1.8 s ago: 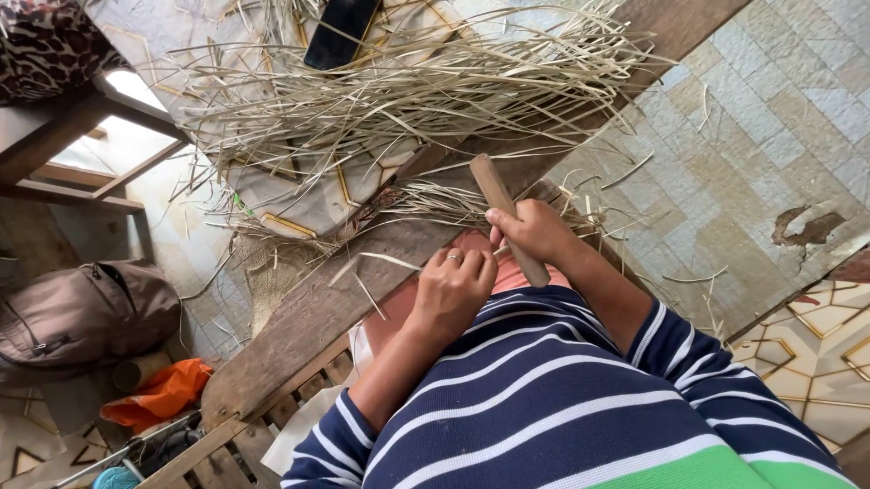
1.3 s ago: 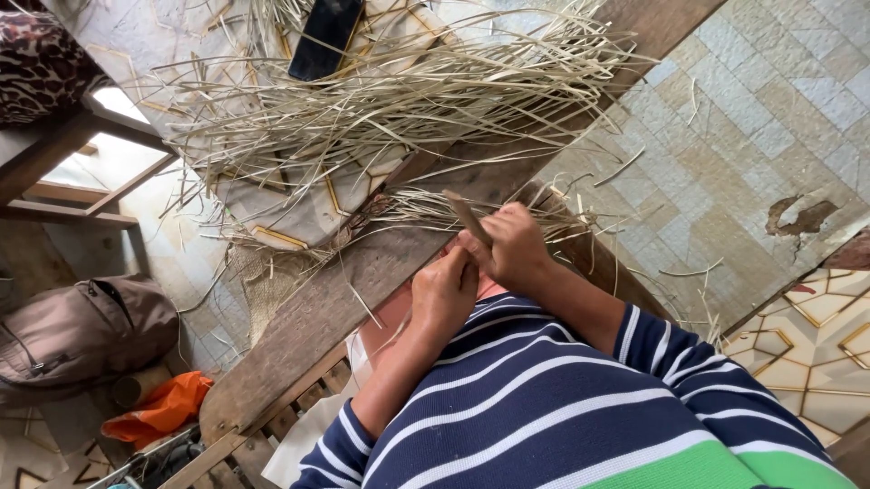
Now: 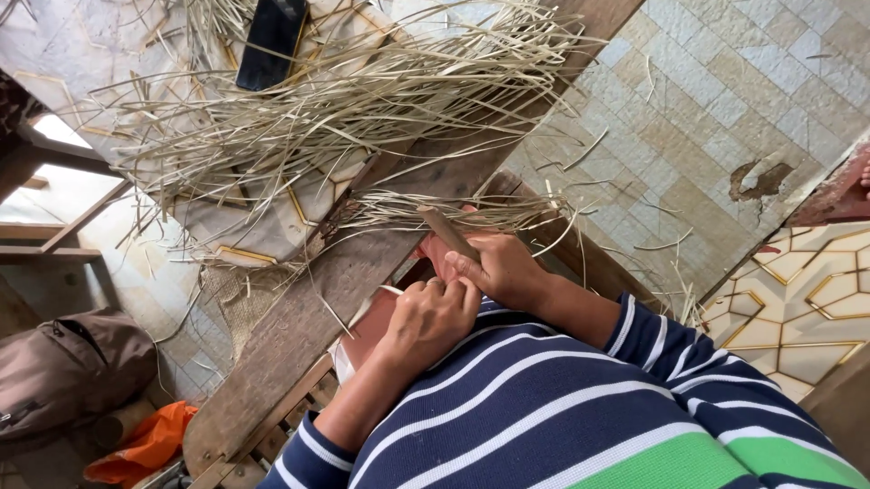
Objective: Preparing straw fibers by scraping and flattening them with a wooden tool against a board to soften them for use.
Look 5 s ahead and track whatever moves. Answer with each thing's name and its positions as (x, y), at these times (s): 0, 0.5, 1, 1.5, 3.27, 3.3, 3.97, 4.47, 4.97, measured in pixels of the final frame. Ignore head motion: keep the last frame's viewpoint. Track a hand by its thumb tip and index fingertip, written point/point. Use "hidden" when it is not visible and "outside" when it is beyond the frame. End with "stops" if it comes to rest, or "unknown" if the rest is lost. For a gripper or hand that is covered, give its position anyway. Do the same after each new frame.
flat wooden scraping stick: (453, 239) (565, 167) (692, 167) (643, 357) (835, 195) (832, 194) (696, 169) (752, 185) (442, 233)
single straw strip: (402, 292) (469, 239) (470, 199) hidden hidden hidden (545, 247) hidden hidden
left hand: (457, 295)/(465, 280) (423, 283)/(434, 278) (303, 242)/(316, 254) (352, 227)/(352, 220) (431, 263)/(443, 263) (426, 259)/(442, 257) (464, 281)/(485, 267) (441, 260)/(443, 262) (453, 273)/(448, 276)
right hand: (449, 257)/(468, 269) (549, 189)/(558, 197) (694, 151)/(695, 178) (663, 371)/(672, 374) (824, 203)/(837, 178) (828, 212)/(840, 180) (688, 163)/(676, 186) (736, 168)/(725, 173) (440, 254)/(447, 250)

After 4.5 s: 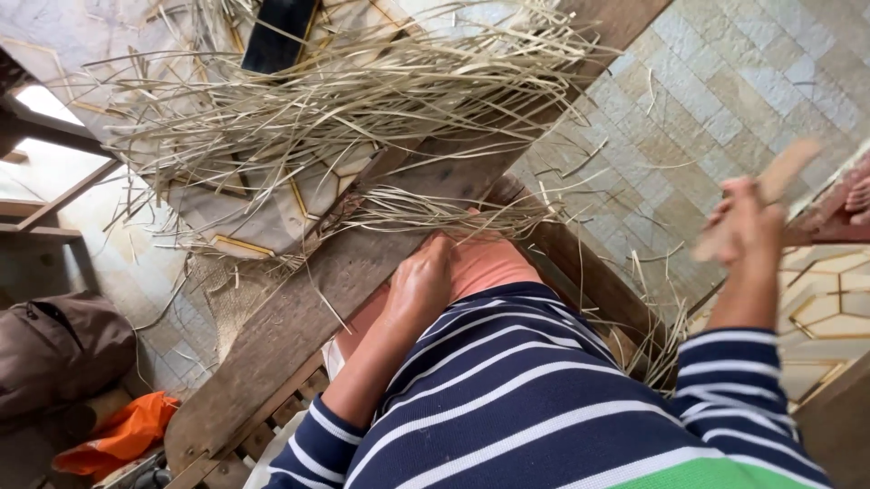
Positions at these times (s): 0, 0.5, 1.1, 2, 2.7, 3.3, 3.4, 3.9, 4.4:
flat wooden scraping stick: (754, 201) (450, 231) (519, 146) (476, 210) (416, 242) (443, 240) (454, 243) (475, 226) (423, 243)
single straw strip: hidden hidden (472, 259) (462, 263) (432, 290) (434, 268) (331, 332) (336, 340) (351, 344)
left hand: (445, 258)/(447, 260) (459, 271)/(453, 275) (455, 301)/(446, 313) (428, 293)/(436, 271) (416, 313)/(425, 291) (420, 278)/(428, 266) (416, 288)/(421, 285) (428, 292)/(422, 296) (436, 299)/(435, 311)
right hand: (740, 183)/(728, 188) (448, 252)/(453, 248) (501, 153)/(508, 188) (453, 208)/(455, 245) (415, 261)/(437, 279) (423, 239)/(436, 268) (436, 243)/(448, 272) (450, 233)/(456, 256) (414, 260)/(435, 279)

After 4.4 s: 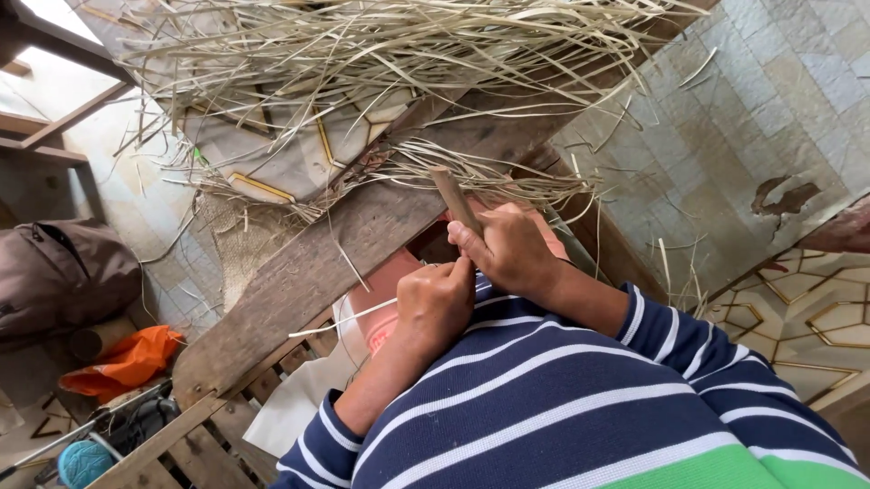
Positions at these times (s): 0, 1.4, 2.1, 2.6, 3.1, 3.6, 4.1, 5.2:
flat wooden scraping stick: (461, 209) (533, 196) (531, 142) (512, 195) (514, 202) (601, 167) (485, 210) (442, 200)
single straw strip: (374, 308) (497, 240) (500, 235) (471, 219) (475, 236) (521, 173) (559, 131) (537, 114)
left hand: (466, 270)/(464, 282) (484, 261)/(484, 254) (478, 275)/(474, 285) (453, 237)/(464, 229) (472, 228)/(453, 180) (479, 229)/(481, 228) (479, 241)/(477, 263) (479, 260)/(482, 268)
right hand: (450, 227)/(467, 249) (506, 210)/(494, 213) (518, 159)/(538, 180) (487, 195)/(487, 215) (476, 216)/(478, 206) (588, 148)/(558, 174) (470, 217)/(487, 222) (446, 214)/(476, 216)

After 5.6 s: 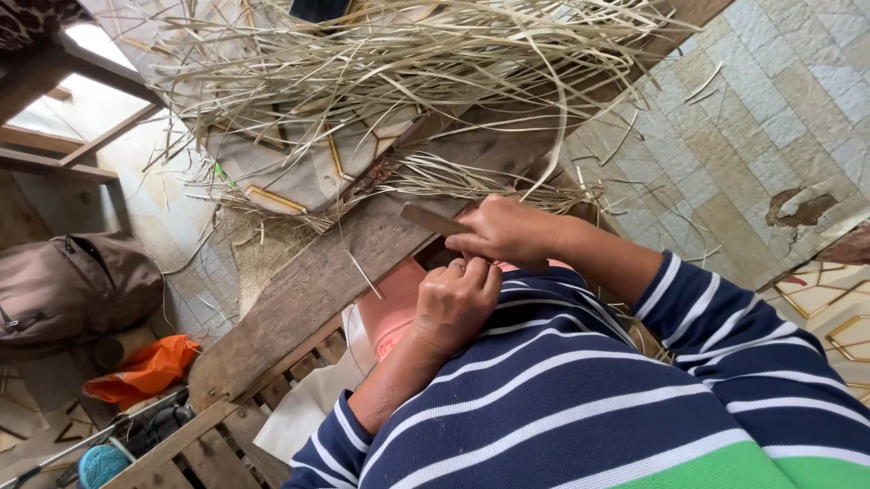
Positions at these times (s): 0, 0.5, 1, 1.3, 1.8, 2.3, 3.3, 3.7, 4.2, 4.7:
flat wooden scraping stick: (442, 224) (497, 185) (461, 217) (517, 104) (465, 210) (465, 226) (670, 140) (483, 213) (533, 188) (477, 250)
single straw strip: (560, 136) (555, 144) (525, 134) (496, 210) (444, 133) (218, 256) (535, 220) (405, 300) (496, 251) (393, 289)
left hand: (482, 266)/(484, 278) (477, 272)/(479, 275) (468, 249)/(468, 252) (471, 259)/(471, 263) (439, 234)/(445, 224) (299, 248)/(301, 254) (472, 255)/(474, 255) (490, 255)/(481, 269) (464, 288)/(459, 298) (468, 283)/(474, 286)
right hand: (449, 240)/(479, 243) (476, 193)/(503, 190) (455, 227)/(475, 222) (505, 130)/(530, 143) (440, 236)/(450, 241) (461, 267)/(463, 260) (642, 148)/(607, 162) (475, 233)/(491, 237) (513, 206)/(530, 213) (456, 243)/(466, 268)

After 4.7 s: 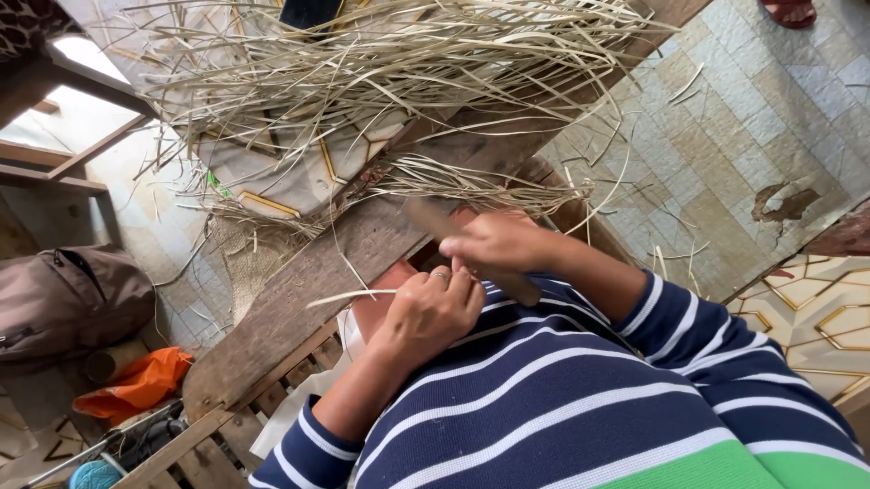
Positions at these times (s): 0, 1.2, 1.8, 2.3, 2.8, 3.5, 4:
flat wooden scraping stick: (469, 250) (510, 168) (464, 212) (476, 231) (486, 226) (508, 218) (524, 200)
single straw strip: (387, 291) (499, 238) (401, 303) (400, 314) (473, 284) (470, 273) (484, 256)
left hand: (461, 282)/(467, 285) (466, 271)/(467, 269) (479, 269)/(474, 283) (477, 278)/(472, 290) (468, 295)/(466, 298) (435, 306)/(442, 303) (459, 280)/(470, 276)
right hand: (448, 243)/(458, 268) (514, 194)/(535, 213) (457, 235)/(474, 253) (464, 247)/(482, 258) (473, 243)/(483, 263) (491, 227)/(493, 243) (508, 215)/(504, 227)

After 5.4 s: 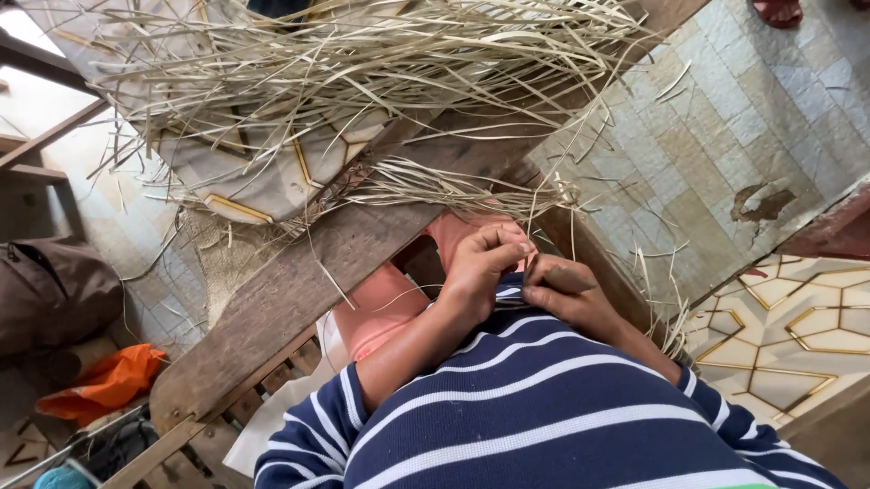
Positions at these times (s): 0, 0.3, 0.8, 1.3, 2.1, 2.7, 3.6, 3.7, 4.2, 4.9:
flat wooden scraping stick: (560, 278) (541, 313) (544, 317) (557, 315) (553, 281) (581, 258) (546, 202) (559, 194) (591, 215) (552, 223)
single straw strip: (533, 224) (533, 228) (536, 234) (551, 193) (545, 232) (534, 230) (510, 235) (512, 232) (532, 222) (420, 282)
left hand: (535, 247)/(530, 245) (532, 244)/(528, 241) (542, 235)/(538, 228) (543, 211)/(540, 205) (537, 226)/(540, 226) (493, 229)/(502, 225) (505, 264)/(497, 266) (494, 262)/(484, 267) (512, 251)/(514, 248) (518, 255)/(509, 265)
right hand: (519, 293)/(528, 294) (511, 311)/(517, 311) (510, 315)/(522, 317) (538, 303)/(536, 289) (541, 238)/(552, 234) (560, 233)/(564, 237) (524, 197)/(512, 222) (539, 189)/(523, 216) (561, 221)/(560, 226) (523, 234)/(510, 238)

